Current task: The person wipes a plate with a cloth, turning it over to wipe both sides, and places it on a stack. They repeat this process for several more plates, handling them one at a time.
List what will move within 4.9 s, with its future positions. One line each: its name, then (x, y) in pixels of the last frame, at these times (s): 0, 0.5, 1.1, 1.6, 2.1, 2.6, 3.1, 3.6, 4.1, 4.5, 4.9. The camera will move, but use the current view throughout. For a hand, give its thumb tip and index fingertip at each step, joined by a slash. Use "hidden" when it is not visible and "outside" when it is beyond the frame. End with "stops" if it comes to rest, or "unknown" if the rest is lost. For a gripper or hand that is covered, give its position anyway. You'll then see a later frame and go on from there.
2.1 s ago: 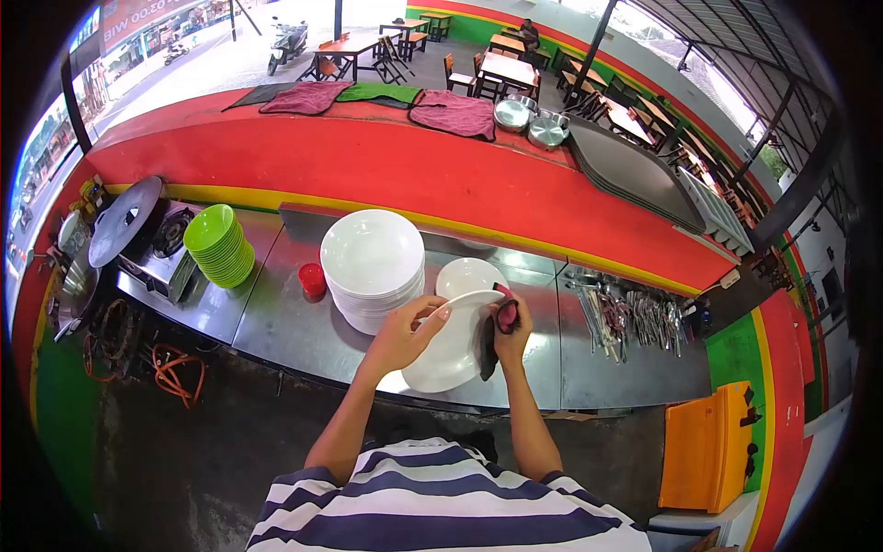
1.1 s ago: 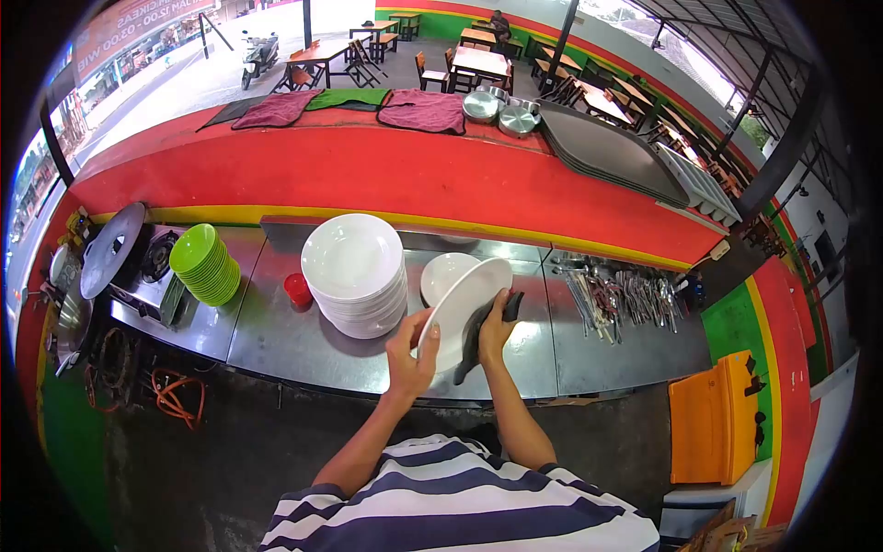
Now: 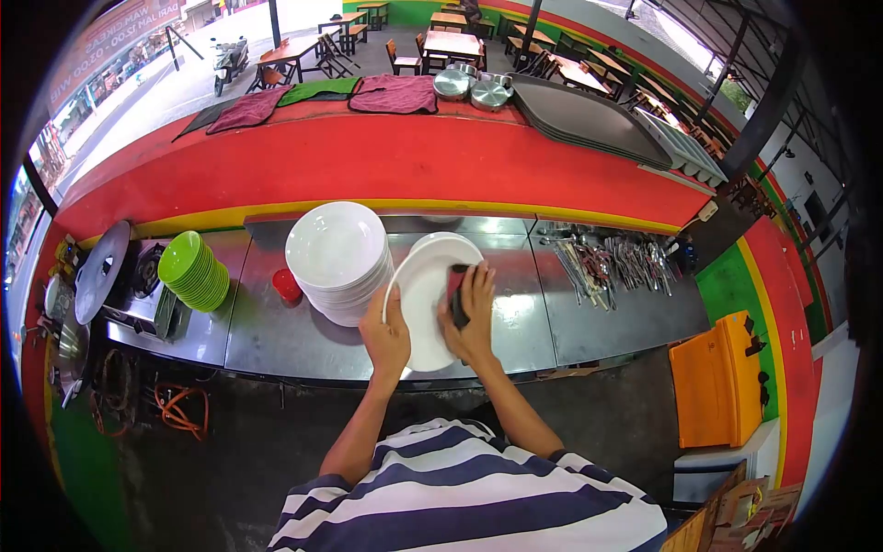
white plate: (432, 304) (420, 280) (414, 297) (458, 311) (465, 314) (452, 318) (446, 334) (389, 383) (362, 419) (357, 372) (356, 353)
maroon and black cloth: (457, 295) (435, 326) (460, 331) (507, 323) (485, 299) (499, 306) (479, 324) (419, 411) (379, 445) (382, 400) (367, 323)
left hand: (395, 290)/(397, 286) (370, 286)/(373, 280) (360, 283)/(356, 278) (409, 304)/(411, 319) (441, 291)/(440, 313) (424, 300)/(422, 323) (419, 313)/(423, 333) (341, 385)/(359, 403) (312, 418)/(334, 431) (300, 358)/(324, 376) (312, 308)/(327, 331)
right hand: (438, 306)/(474, 266) (398, 358)/(397, 311) (460, 334)/(457, 319) (505, 288)/(509, 279) (446, 325)/(455, 283) (491, 301)/(510, 275) (437, 337)/(447, 301) (416, 410)/(428, 381) (320, 462)/(319, 430) (373, 398)/(399, 369) (336, 328)/(346, 293)

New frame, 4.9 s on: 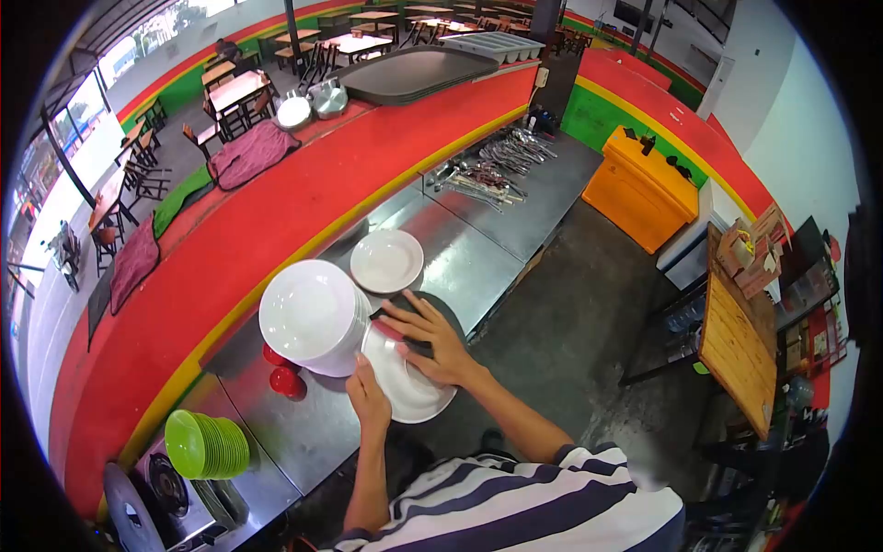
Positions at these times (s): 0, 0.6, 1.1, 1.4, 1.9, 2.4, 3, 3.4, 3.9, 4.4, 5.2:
white plate: (408, 366) (403, 333) (416, 342) (407, 332) (326, 321) (315, 318) (306, 307) stops
white plate: (386, 259) (386, 259) (386, 259) (386, 259) (386, 259) (386, 259) (386, 259) (386, 259) (386, 259) (386, 261) (406, 253)
maroon and black cloth: (418, 323) (443, 330) (453, 309) (463, 288) (390, 315) (373, 313) (386, 319) (426, 282) (433, 287) (431, 285) (451, 260)
left hand: (357, 360)/(380, 368) (346, 340)/(343, 368) (345, 335)/(359, 324) (355, 340)/(365, 325) (281, 334)/(277, 328) (277, 343)/(266, 334) (272, 344)/(260, 336) (387, 288)/(386, 282) (390, 277)/(371, 292) (384, 284)/(372, 282) (379, 266)/(378, 267)
right hand: (398, 350)/(384, 317) (451, 295)/(435, 297) (499, 289)/(470, 305) (484, 296)/(457, 291) (386, 295)/(382, 303) (369, 292)/(364, 304) (397, 290)/(391, 296) (437, 253)/(430, 265) (440, 250)/(432, 259) (431, 245)/(423, 255) (459, 230)/(450, 239)

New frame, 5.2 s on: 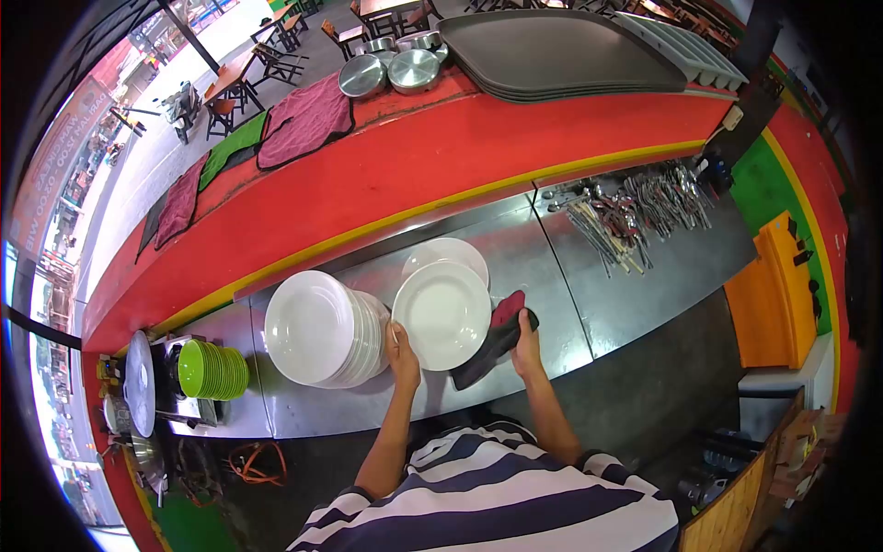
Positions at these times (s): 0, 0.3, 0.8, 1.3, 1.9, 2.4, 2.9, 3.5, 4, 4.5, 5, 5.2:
white plate: (441, 315) (450, 344) (375, 407) (325, 473) (347, 486) (346, 509) (361, 521) (361, 492) (399, 528) (446, 523) (466, 497) (476, 489)
maroon and black cloth: (495, 339) (493, 323) (398, 409) (370, 444) (364, 495) (380, 472) (396, 505) (410, 491) (442, 507) (499, 501) (514, 492) (522, 481)
left hand: (395, 325)/(403, 314) (404, 340)/(416, 328) (333, 407)/(348, 393) (291, 469)/(306, 454) (312, 488)/(327, 474) (309, 503)/(314, 481) (315, 519)/(320, 498) (313, 514)/(325, 497) (367, 518)/(372, 503) (390, 519)/(400, 499) (432, 540)/(423, 510) (412, 527)/(409, 500)
right hand: (526, 309)/(512, 311) (461, 334)/(463, 312) (362, 441)/(354, 409) (355, 466)/(360, 437) (333, 503)/(329, 470) (364, 482)/(371, 457) (374, 503)/(377, 477) (397, 483)/(409, 467) (413, 508)/(418, 484) (477, 497)/(479, 466) (505, 476)/(512, 452) (515, 463)/(518, 443)

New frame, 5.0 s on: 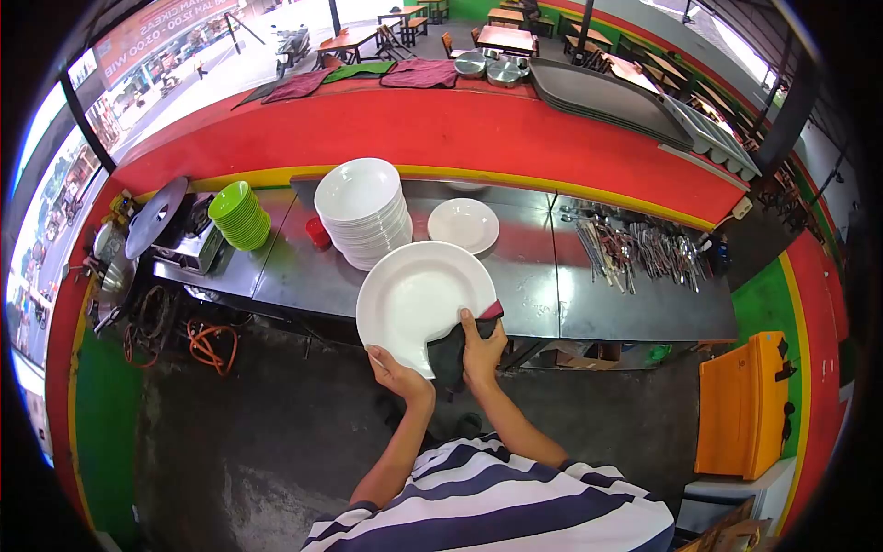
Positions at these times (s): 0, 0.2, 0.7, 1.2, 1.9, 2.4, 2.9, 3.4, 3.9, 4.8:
white plate: (425, 306) (435, 306) (423, 349) (416, 320) (461, 352) (444, 347) (441, 357) (439, 330) (437, 337) (394, 321)
maroon and black cloth: (462, 345) (473, 337) (476, 340) (475, 326) (519, 343) (499, 349) (476, 347) (483, 334) (466, 336) (417, 290)
left hand: (370, 350)/(374, 331) (359, 330)/(369, 314) (397, 327)/(399, 327) (365, 304)/(372, 301) (387, 333)/(411, 319) (399, 336)/(403, 359) (419, 341)/(414, 367) (383, 331)/(412, 326) (414, 339)/(435, 350) (318, 315)/(331, 300)
right hand: (464, 309)/(476, 302) (476, 301)/(483, 295) (451, 326)/(463, 309) (457, 309)/(466, 294) (558, 319)/(513, 313) (496, 303)/(495, 314) (480, 319)/(482, 298) (468, 351)/(481, 319) (457, 312)/(461, 283) (437, 281)/(422, 273)

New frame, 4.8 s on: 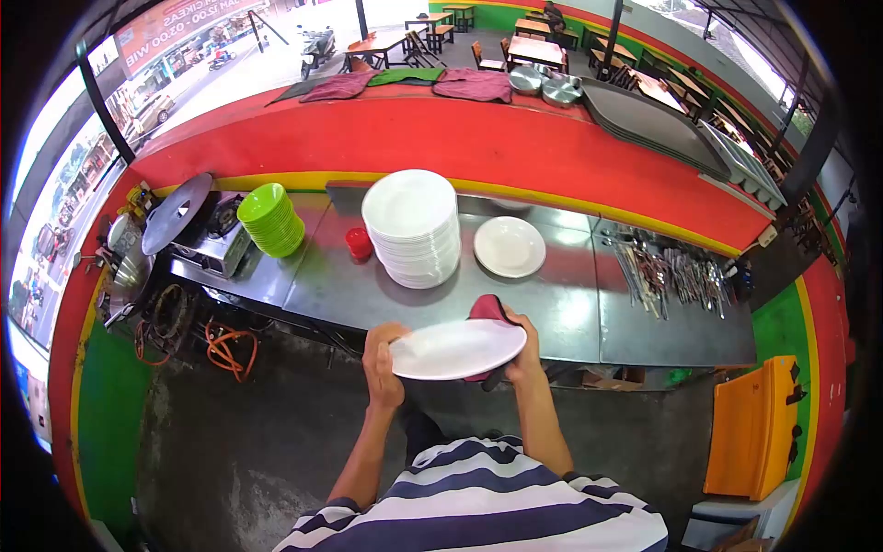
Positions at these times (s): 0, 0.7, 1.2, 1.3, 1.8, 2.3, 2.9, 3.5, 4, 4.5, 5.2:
white plate: (457, 349) (390, 258) (406, 227) (406, 222) (409, 202) stops
white plate: (509, 247) (509, 247) (509, 247) (509, 247) (509, 247) (509, 247) (508, 251) (507, 250) (519, 241) (476, 252) (431, 329)
maroon and black cloth: (487, 320) (415, 306) (427, 271) (427, 264) (458, 263) (482, 294) (544, 277) (549, 280) (503, 236) (493, 254) (462, 289)
left hand: (390, 348)/(402, 330) (336, 247)/(339, 229) (361, 227)/(357, 214) (364, 226)/(358, 215) (375, 234)/(368, 236) (471, 263)/(469, 264) (498, 262)/(468, 254) (490, 262)/(472, 248) (491, 231)/(493, 239) (447, 242)/(446, 240) (386, 327)/(391, 315)
right hand: (512, 312)/(492, 302) (432, 269)/(441, 257) (441, 237)/(447, 229) (440, 234)/(447, 227) (477, 241)/(480, 235) (471, 314)/(476, 291) (554, 271)/(554, 268) (560, 273)/(559, 271) (507, 258)/(507, 236) (488, 283)/(497, 255) (448, 326)/(464, 291)

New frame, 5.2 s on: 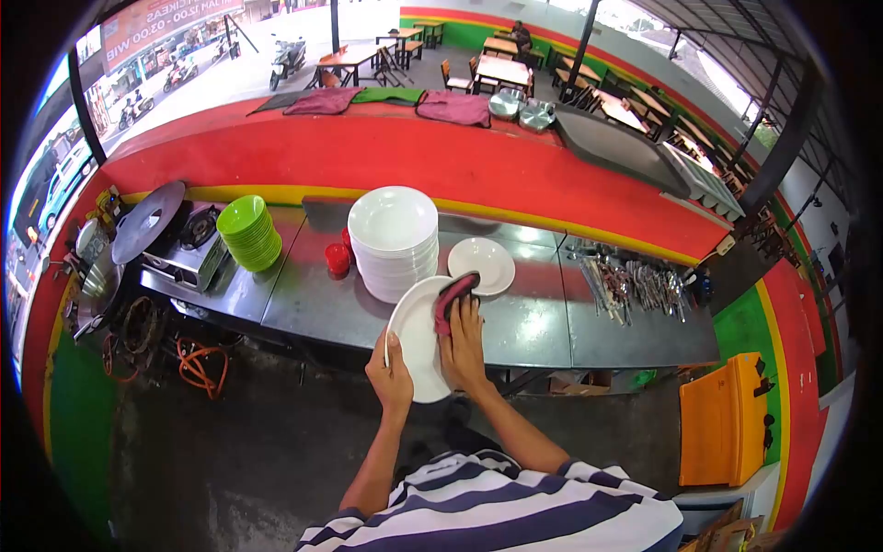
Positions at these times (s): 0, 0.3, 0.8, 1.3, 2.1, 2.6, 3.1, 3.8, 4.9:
white plate: (429, 338) (440, 343) (446, 360) (445, 356) (447, 379) (455, 396) (448, 363) (449, 398) (455, 360)
maroon and black cloth: (454, 301) (444, 340) (475, 323) (434, 365) (481, 360) (490, 370) (473, 374) (488, 385) (489, 364)
left hand: (392, 336)/(393, 326) (396, 342)/(398, 330) (416, 362)/(415, 349) (412, 365)/(407, 352) (416, 376)/(414, 361) (443, 383)/(441, 368) (401, 379)/(400, 361) (437, 381)/(430, 353) (401, 397)/(396, 379)
right hand: (442, 335)/(456, 303) (431, 375)/(449, 338) (461, 355)/(478, 323) (431, 407)/(437, 370) (481, 369)/(497, 324) (489, 365)/(497, 334) (482, 361)/(489, 350) (487, 373)/(496, 356) (497, 349)/(510, 337)

